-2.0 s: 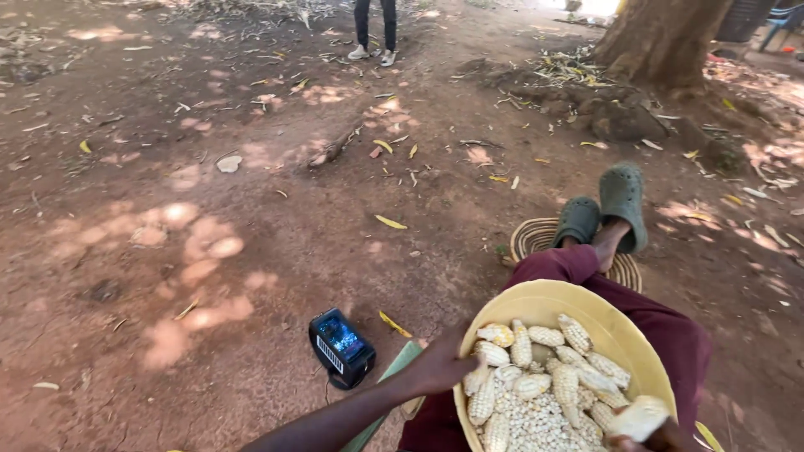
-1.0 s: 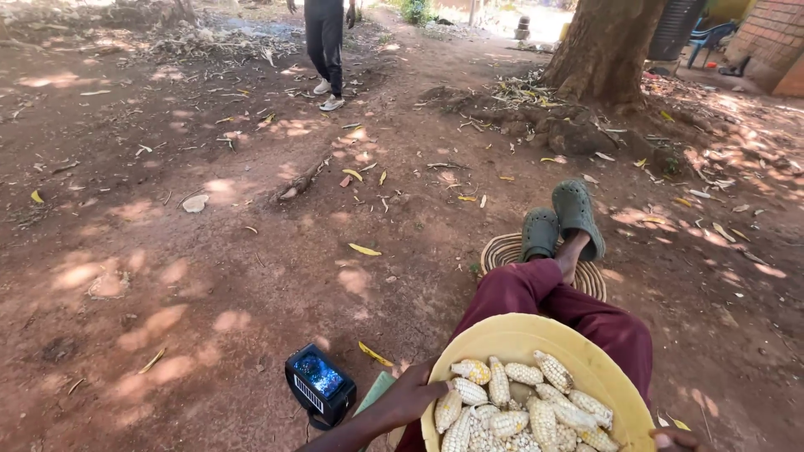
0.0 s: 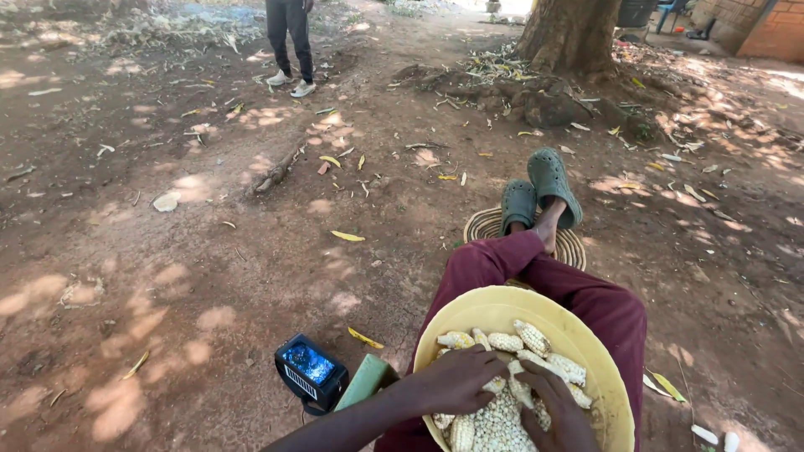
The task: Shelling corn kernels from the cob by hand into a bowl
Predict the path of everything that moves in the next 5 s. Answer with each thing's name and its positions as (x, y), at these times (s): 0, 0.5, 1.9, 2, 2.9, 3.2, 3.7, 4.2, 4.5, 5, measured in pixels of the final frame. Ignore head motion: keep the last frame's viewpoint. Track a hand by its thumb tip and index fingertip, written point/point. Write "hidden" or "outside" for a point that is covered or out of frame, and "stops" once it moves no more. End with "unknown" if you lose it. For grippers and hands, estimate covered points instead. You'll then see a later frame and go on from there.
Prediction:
white corn cob: (505, 388) (524, 390) (530, 393) (532, 393) (530, 399) (527, 403) (530, 394) (534, 397) (533, 398) (526, 400)
left hand: (490, 395)/(505, 373) (492, 347)/(506, 348) (494, 337)/(492, 347) (472, 310)/(473, 320) (519, 393)/(507, 386) (508, 392)/(511, 387) (510, 373)/(502, 383) (523, 386)/(508, 388) (522, 389)/(506, 387) (513, 385)/(507, 383)
right hand: (522, 408)/(517, 376) (549, 395)/(533, 384) (521, 405)/(515, 376) (524, 404)/(518, 377) (530, 400)/(509, 383) (525, 405)/(504, 388) (519, 400)/(512, 370) (512, 405)/(522, 376) (512, 407)/(517, 379) (509, 409)/(509, 376)

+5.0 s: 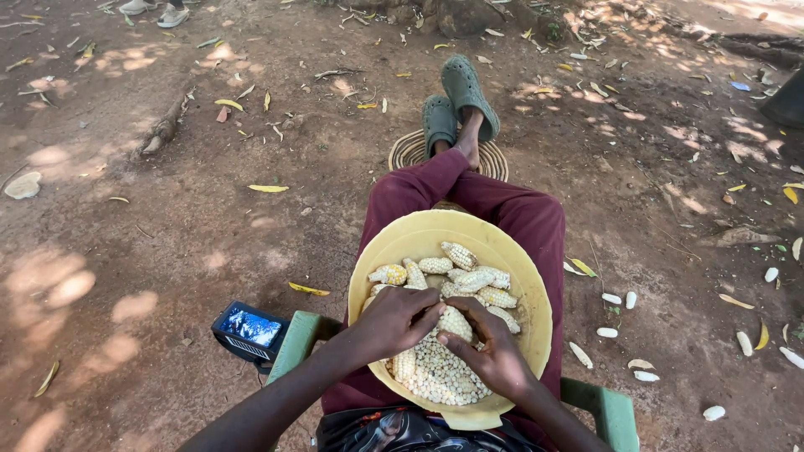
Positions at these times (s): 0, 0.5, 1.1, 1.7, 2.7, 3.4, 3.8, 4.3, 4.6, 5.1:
white corn cob: (454, 324) (452, 321) (453, 320) (476, 315) (461, 321) (464, 326) (476, 329) (477, 332) (465, 326) (473, 330)
left hand: (442, 311)/(438, 309) (437, 303)/(421, 317) (444, 300)/(422, 319) (434, 287)/(421, 310) (326, 232)/(320, 244) (454, 315)/(459, 297) (456, 321)/(465, 308) (460, 328)/(463, 321) (453, 319)/(459, 304) (456, 326)/(463, 308)
right hand: (439, 336)/(438, 303) (437, 335)/(443, 296) (441, 330)/(447, 299) (459, 316)/(455, 310) (449, 321)/(439, 318) (463, 317)/(443, 309) (466, 306)/(458, 323) (466, 307)/(457, 325) (473, 312)/(445, 304) (462, 311)/(452, 316)

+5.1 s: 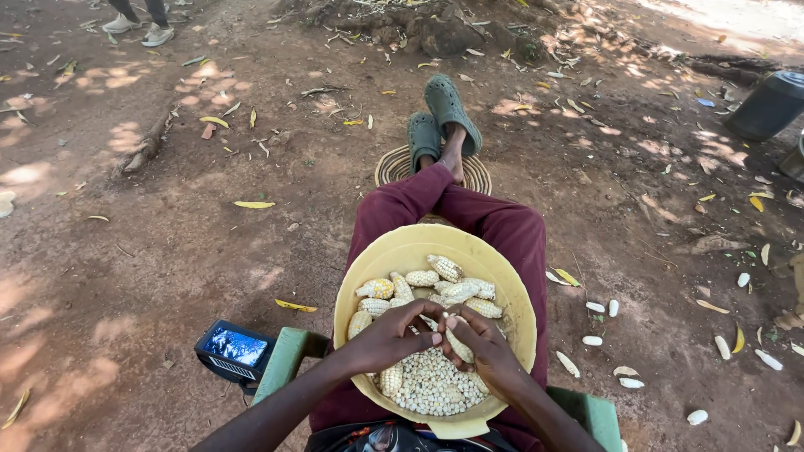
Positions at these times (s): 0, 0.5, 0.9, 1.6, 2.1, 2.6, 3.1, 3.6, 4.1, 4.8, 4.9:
right hand: (448, 321)/(438, 327) (449, 329)/(438, 318) (449, 318)/(435, 322) (439, 332)/(438, 330) (447, 317)/(436, 340) (440, 329)/(431, 329) (450, 320)/(426, 316) (443, 323)/(436, 330) (453, 319)/(429, 313) stops

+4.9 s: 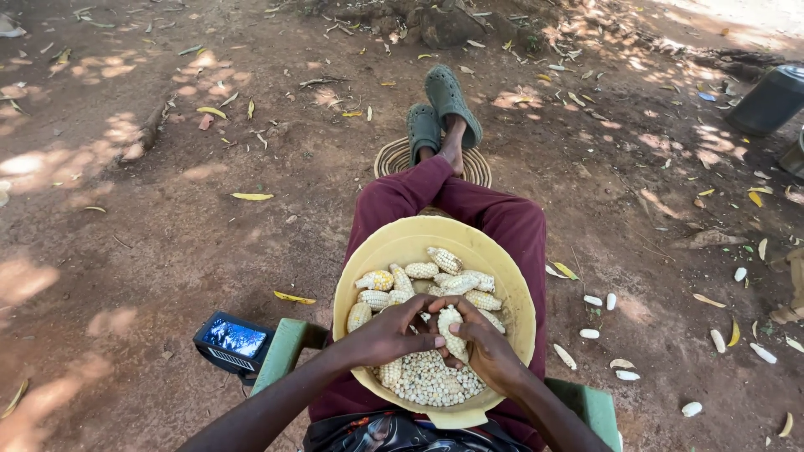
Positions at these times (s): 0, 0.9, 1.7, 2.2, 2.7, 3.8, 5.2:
white corn cob: (452, 333) (453, 339) (436, 334) (420, 314) stops
left hand: (444, 341)/(448, 308) (443, 346)/(448, 320) (443, 323)/(456, 311) (427, 316)/(445, 296) (426, 295)/(432, 315) (424, 317)/(440, 304) (427, 307)/(442, 298)
right hand: (447, 326)/(433, 310) (435, 326)/(434, 327) (445, 308)/(428, 306) (460, 302)/(443, 295) (452, 308)/(440, 301) (447, 312)/(434, 305) (445, 314)/(436, 311)

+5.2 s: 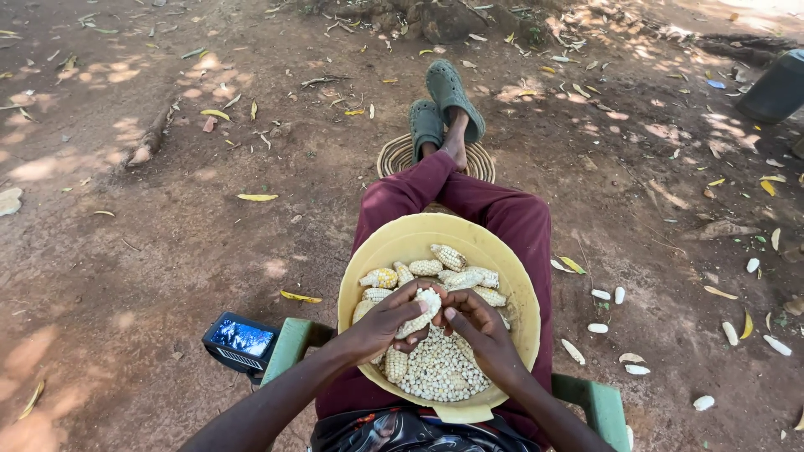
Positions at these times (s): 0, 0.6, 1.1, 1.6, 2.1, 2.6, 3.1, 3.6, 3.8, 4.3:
white corn cob: (418, 314) (419, 313) (410, 310) (414, 308) (411, 304) (414, 309) (428, 321) (439, 313) (438, 326) (426, 324)
left hand: (430, 304)/(446, 295) (428, 305)/(446, 292) (423, 290)/(437, 292) (421, 307)/(439, 285) (432, 310)/(434, 289) (428, 304)/(440, 302) (437, 309)/(449, 293) (440, 313)/(460, 295) (442, 316)/(460, 298) (443, 314)/(454, 309)
right hand: (449, 311)/(439, 309) (449, 310)/(441, 308) (448, 311)/(438, 308) (448, 310)/(440, 306) (447, 311)/(437, 308) (445, 314)/(437, 311) (434, 326)/(428, 317) (447, 315)/(436, 303) stops

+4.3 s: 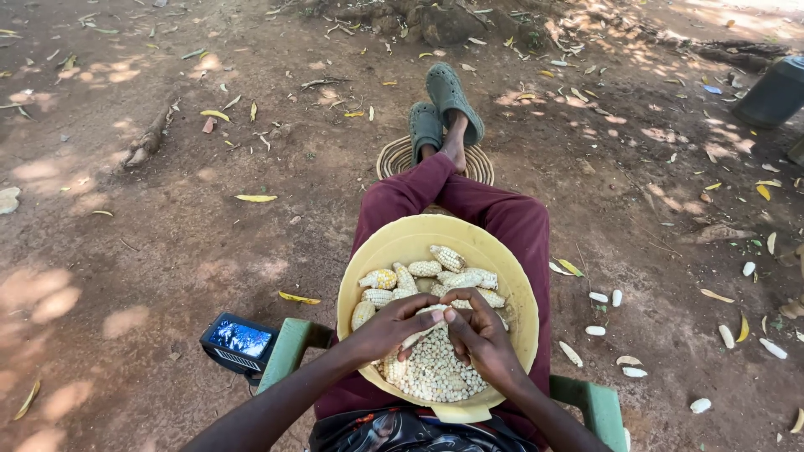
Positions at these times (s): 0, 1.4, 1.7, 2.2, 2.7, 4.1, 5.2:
white corn cob: (425, 324) (425, 318) (422, 317) (428, 312) (453, 302) (465, 326) (462, 320)
left hand: (441, 314)/(453, 310) (433, 306)/(454, 299) (429, 300)/(447, 308) (442, 316)/(435, 264) (443, 324)/(454, 285) (436, 315)/(446, 301) (438, 313)/(446, 297)
right hand: (447, 314)/(440, 306) (456, 306)/(443, 294) (453, 308)/(439, 298) (450, 309)/(444, 280) (470, 296)/(457, 288) (452, 310)/(446, 307) (447, 321)/(443, 301)

